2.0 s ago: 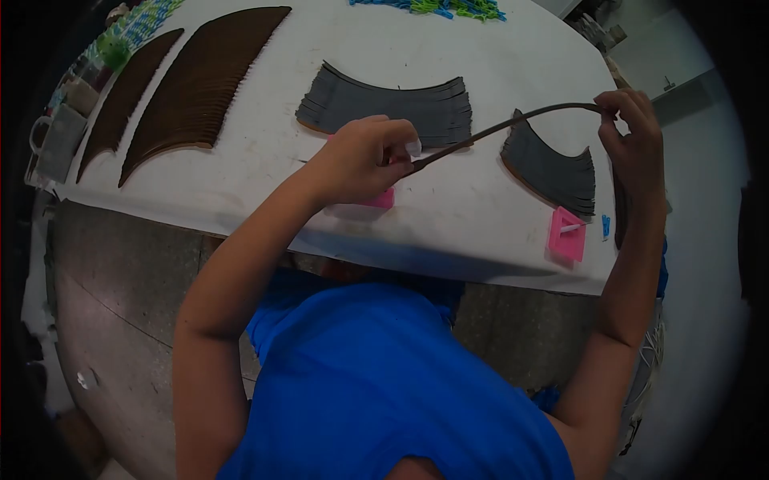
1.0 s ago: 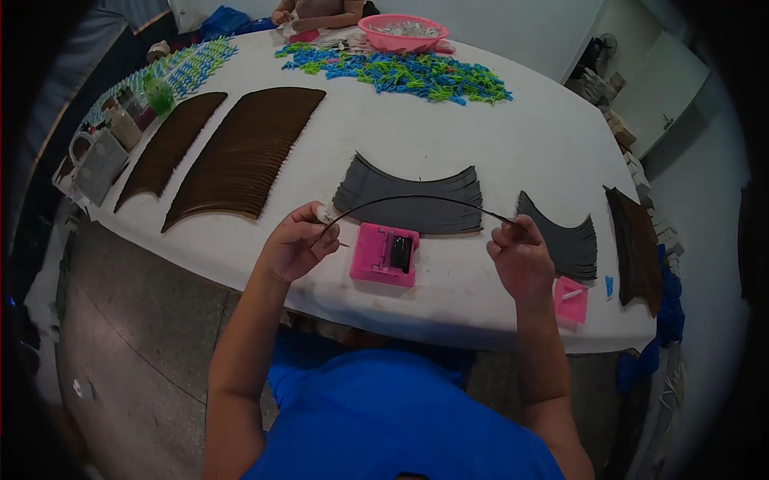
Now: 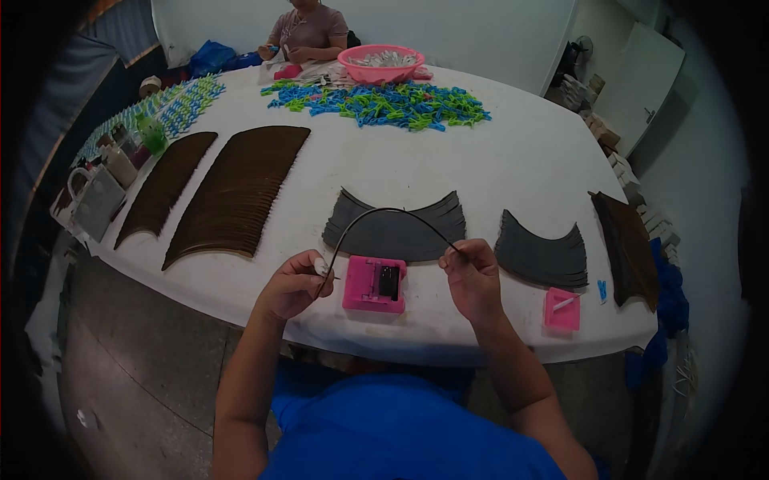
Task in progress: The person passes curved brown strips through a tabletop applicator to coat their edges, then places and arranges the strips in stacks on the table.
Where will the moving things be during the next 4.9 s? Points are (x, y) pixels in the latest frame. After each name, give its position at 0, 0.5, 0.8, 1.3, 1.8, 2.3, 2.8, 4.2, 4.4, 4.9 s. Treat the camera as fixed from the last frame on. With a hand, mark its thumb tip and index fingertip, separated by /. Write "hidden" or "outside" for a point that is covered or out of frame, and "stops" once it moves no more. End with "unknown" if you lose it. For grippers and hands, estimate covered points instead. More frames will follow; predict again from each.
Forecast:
curved brown strip: (389, 209) (379, 179) (387, 141) (384, 127) stops
left hand: (317, 281)/(318, 270) (292, 204)/(296, 201) (324, 159)/(328, 150) (357, 139)/(365, 140) (359, 155)/(356, 148) (357, 151)/(351, 144) stops
right hand: (458, 258)/(463, 250) (473, 211)/(476, 199) (454, 160)/(455, 154) (429, 138)/(433, 135) (432, 151)/(435, 148) stops

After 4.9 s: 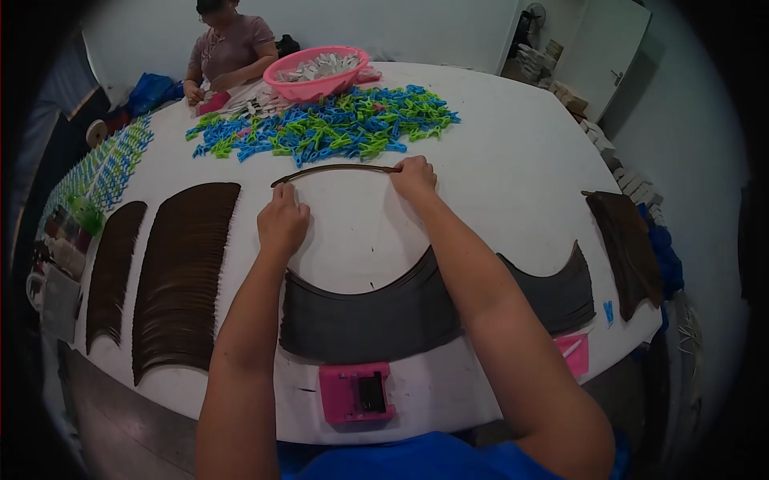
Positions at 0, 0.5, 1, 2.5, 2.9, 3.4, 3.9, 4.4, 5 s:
curved brown strip: hidden hidden hidden hidden hidden hidden hidden (366, 353) (353, 367)
small pink tray: (573, 354) (573, 354) (573, 354) (573, 354) (579, 364) (603, 337) stops
left hand: (300, 204)/(291, 191) (300, 204)/(289, 194) (301, 206)/(290, 195) (282, 383)/(271, 367) (281, 378)/(269, 361) (280, 375)/(270, 362) (281, 377)/(274, 367) (279, 379)/(274, 371) (306, 387)/(303, 381)
right hand: (395, 175)/(397, 172) (393, 176)/(396, 171) (393, 175)/(398, 169) (420, 349)/(431, 345) (518, 359)/(532, 349) (586, 344)/(589, 336) (470, 351)/(474, 348) (447, 339)/(451, 337) (422, 353)/(429, 350)

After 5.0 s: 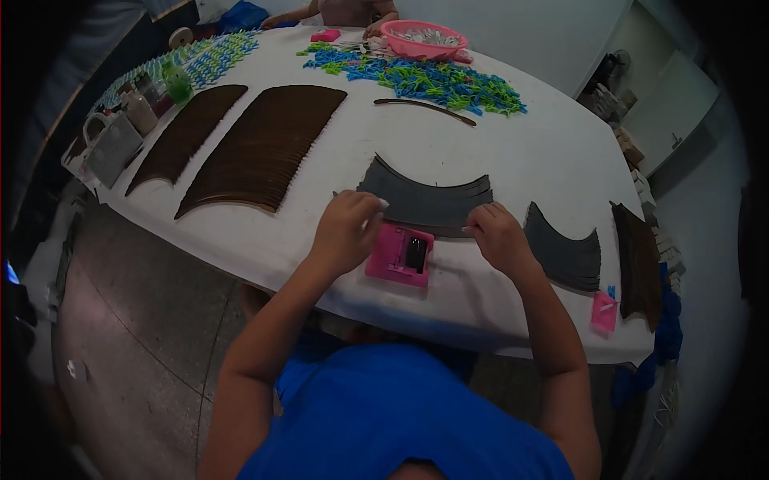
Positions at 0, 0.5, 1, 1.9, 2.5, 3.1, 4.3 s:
curved brown strip: (411, 226) (355, 185) (376, 168) (341, 199) (340, 226) (421, 251) (519, 221)
left hand: (377, 215)/(379, 207) (399, 223)/(400, 219) (407, 233)/(405, 230) (388, 238)/(395, 237) (392, 257)/(402, 247) (398, 256)/(407, 248) (433, 251)/(442, 244)
right hand: (468, 230)/(476, 225) (431, 236)/(433, 227) (419, 248)/(420, 239) (424, 249)/(419, 241) (445, 256)/(430, 251) (494, 270)/(488, 266) (596, 212)/(591, 203)

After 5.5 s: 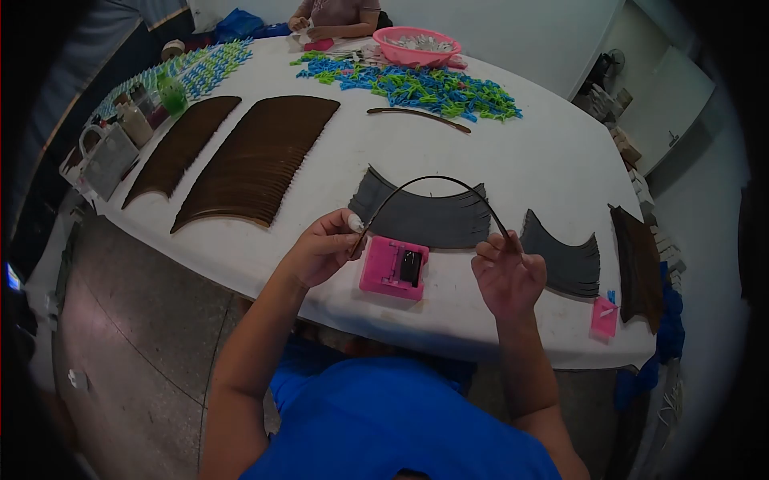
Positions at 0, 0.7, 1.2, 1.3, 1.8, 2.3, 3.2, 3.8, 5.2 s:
curved brown strip: (435, 176) (439, 145) (429, 117) (427, 121) (420, 120) stops
left hand: (352, 239)/(354, 227) (339, 177)/(344, 168) (372, 133)/(379, 125) (381, 129)/(387, 124) (398, 133)/(399, 130) (405, 137)/(402, 129) (409, 133)/(404, 123) (401, 132)/(393, 125) (364, 167)/(359, 160)
right hand: (525, 260)/(513, 233) (515, 193)/(517, 182) (485, 141)/(485, 138) (478, 138)/(478, 136) (462, 143)/(466, 141) (450, 153)/(459, 141) (447, 148)/(461, 136) (447, 148)/(462, 136) (451, 173)/(458, 159)

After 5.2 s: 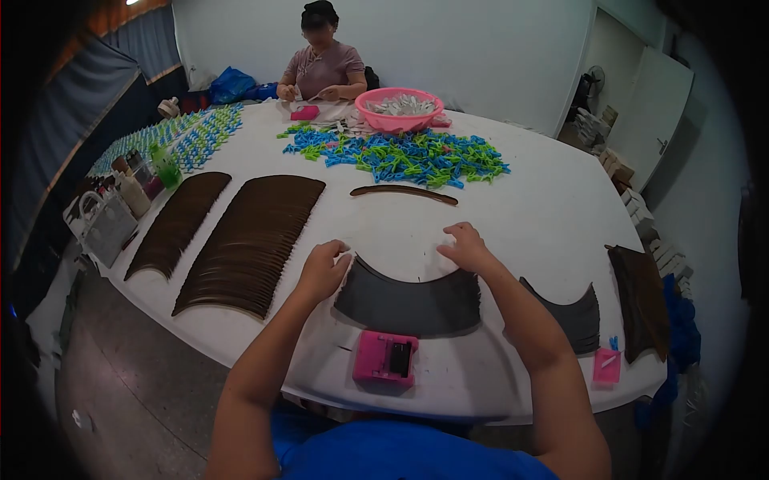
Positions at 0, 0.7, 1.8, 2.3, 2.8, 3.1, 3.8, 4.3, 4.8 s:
curved brown strip: hidden (403, 331) (347, 276) (350, 275) (323, 327) (325, 331) (432, 351) (468, 349) (499, 323)
left hand: (350, 257)/(345, 249) (336, 317)/(334, 309) (380, 345)/(377, 346) (375, 348)/(372, 347) (370, 359)/(377, 355) (378, 362)/(383, 356) (377, 359)/(389, 355) (393, 358)/(403, 355) (406, 364)/(408, 355)
right hand: (439, 250)/(446, 233) (458, 333)/(461, 330) (403, 355)/(400, 346) (396, 355)/(395, 348) (420, 358)/(412, 355) (429, 360)/(417, 357) (520, 365)/(517, 362) (554, 351)/(548, 346) (592, 297)/(588, 290)

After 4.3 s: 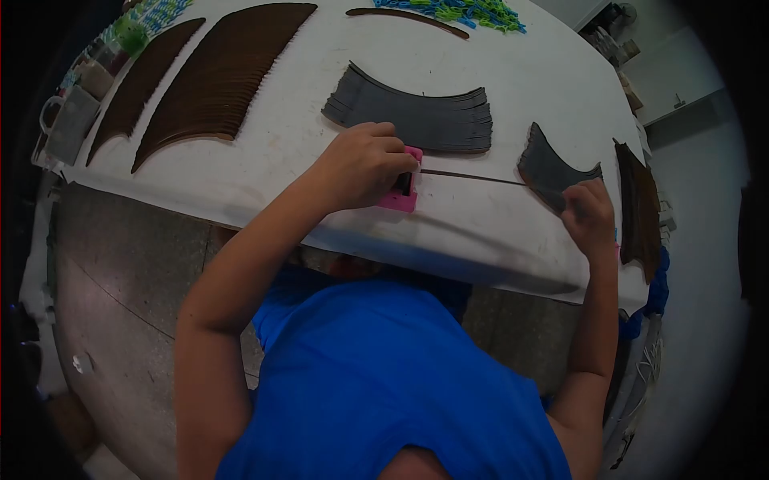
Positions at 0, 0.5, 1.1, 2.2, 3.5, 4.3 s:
curved brown strip: (481, 178) (529, 142) (460, 106) (414, 24) (409, 22) (408, 21)
left hand: (393, 172)/(407, 168) (416, 170)/(420, 157) (333, 122)/(339, 109) (376, 30)/(383, 27) (404, 37)/(396, 27) (390, 36)/(378, 29)
right hand: (574, 205)/(571, 195) (631, 149)/(628, 138) (583, 181)/(573, 160) (475, 38)/(476, 39) (438, 51)/(457, 42) (436, 53)/(456, 42)

